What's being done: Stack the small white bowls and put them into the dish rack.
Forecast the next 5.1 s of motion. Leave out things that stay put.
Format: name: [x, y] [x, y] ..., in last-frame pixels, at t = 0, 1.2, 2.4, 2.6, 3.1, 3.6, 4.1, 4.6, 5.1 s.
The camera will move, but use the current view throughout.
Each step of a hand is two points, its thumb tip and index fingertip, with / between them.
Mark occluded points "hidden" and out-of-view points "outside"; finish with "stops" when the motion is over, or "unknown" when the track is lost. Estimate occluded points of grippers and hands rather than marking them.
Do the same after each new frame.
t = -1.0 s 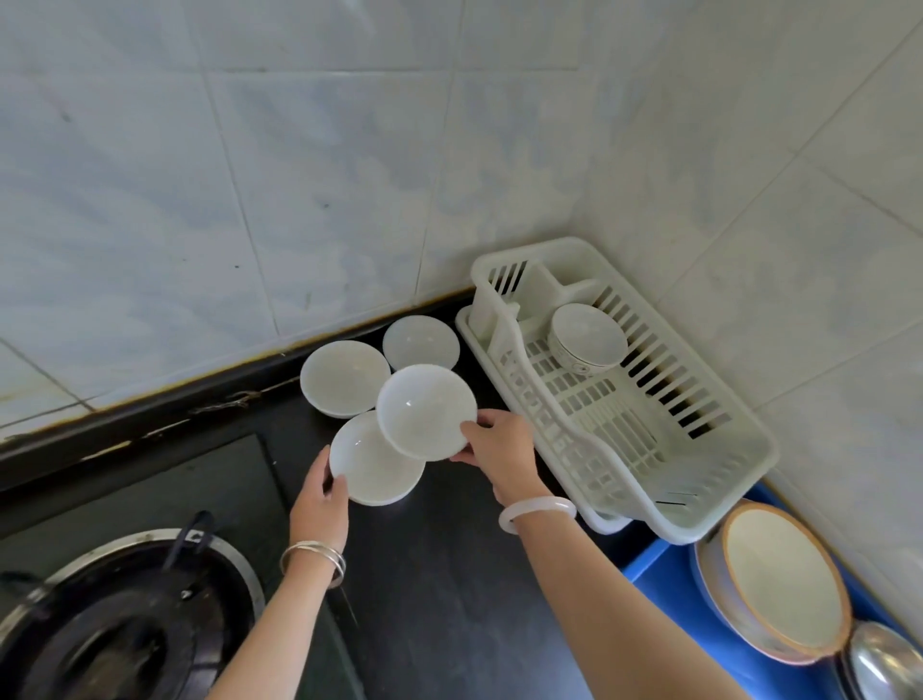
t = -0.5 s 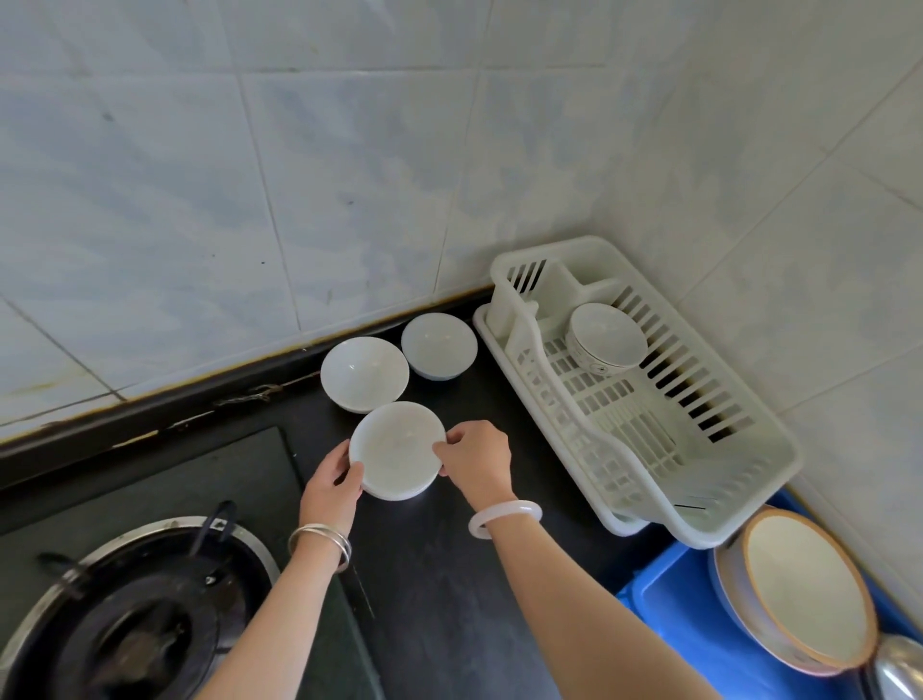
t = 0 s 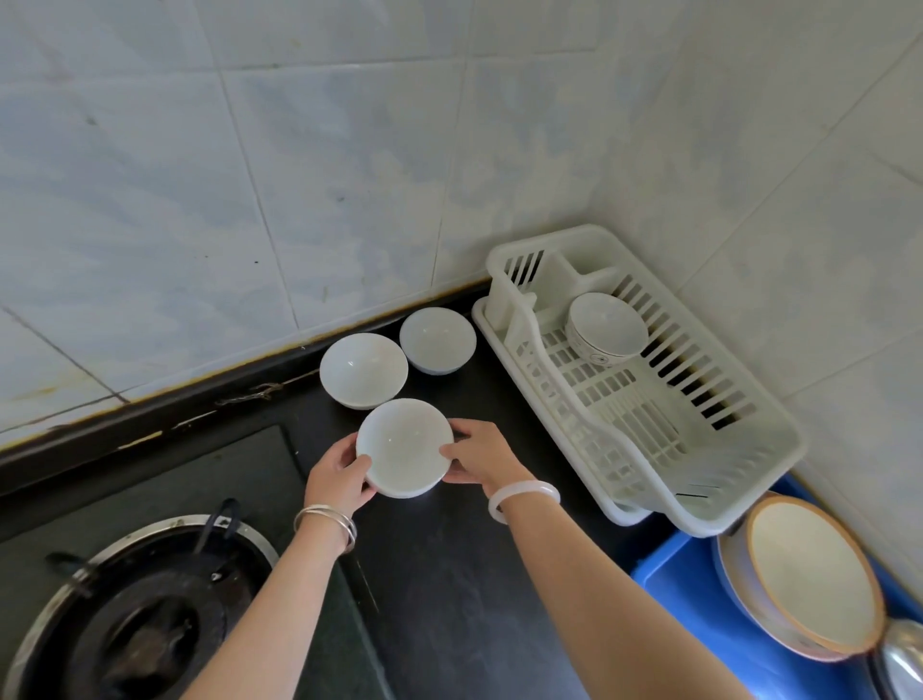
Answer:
small white bowl: [404, 446] [689, 413] stops
small white bowl: [404, 455] [682, 420] stops
small white bowl: [363, 371] [363, 371] [363, 371] [363, 371] [365, 371] [364, 372] [365, 376] [367, 376] [472, 327]
small white bowl with bluish rim: [437, 341] [437, 341] [437, 341] [437, 341] [437, 340] [437, 325] [366, 364] [366, 367] [472, 318]
left hand: [367, 461]/[364, 433] [636, 407]/[645, 400] [621, 365]/[626, 353] [497, 373]/[497, 354] [348, 397]/[318, 363] [348, 398]/[321, 370] [325, 374]/[322, 372] [337, 383]/[325, 362] [439, 323]/[427, 300]
right hand: [440, 451]/[432, 421] [715, 375]/[710, 406] [696, 366]/[680, 382] [583, 360]/[576, 383] [455, 356]/[458, 369] [465, 346]/[465, 335] [410, 359]/[405, 368] [397, 371]/[398, 356] [511, 329]/[515, 309]

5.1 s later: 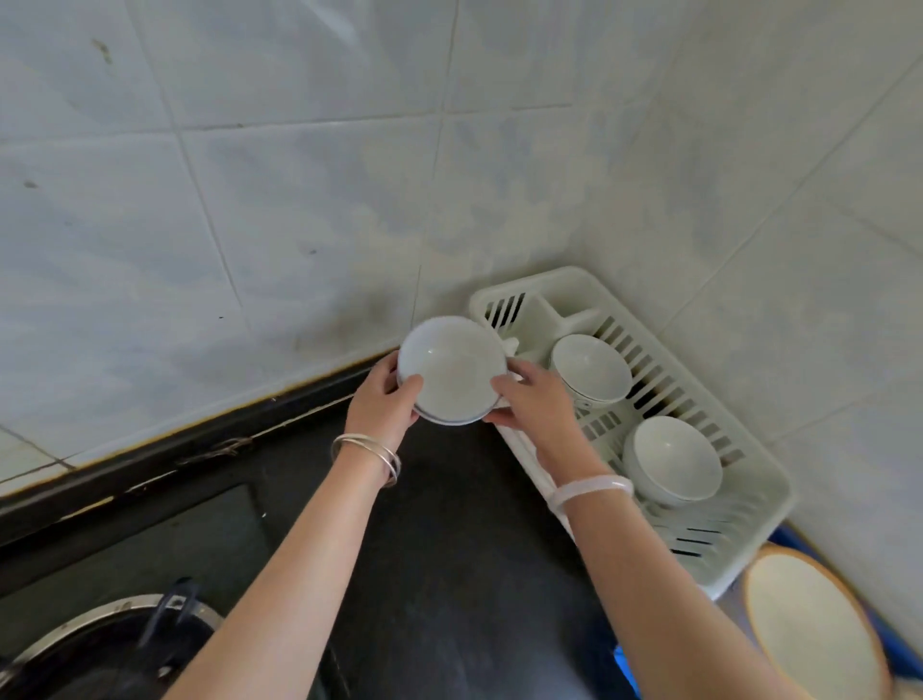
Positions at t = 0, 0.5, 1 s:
small white bowl: [453, 377] [602, 410] [590, 439]
small white bowl with bluish rim: [453, 368] [609, 402] [597, 432]
left hand: [418, 377]/[405, 350] [570, 371]/[579, 372] [564, 393]/[562, 408]
right hand: [493, 381]/[497, 358] [637, 433]/[634, 419] [614, 464]/[613, 467]

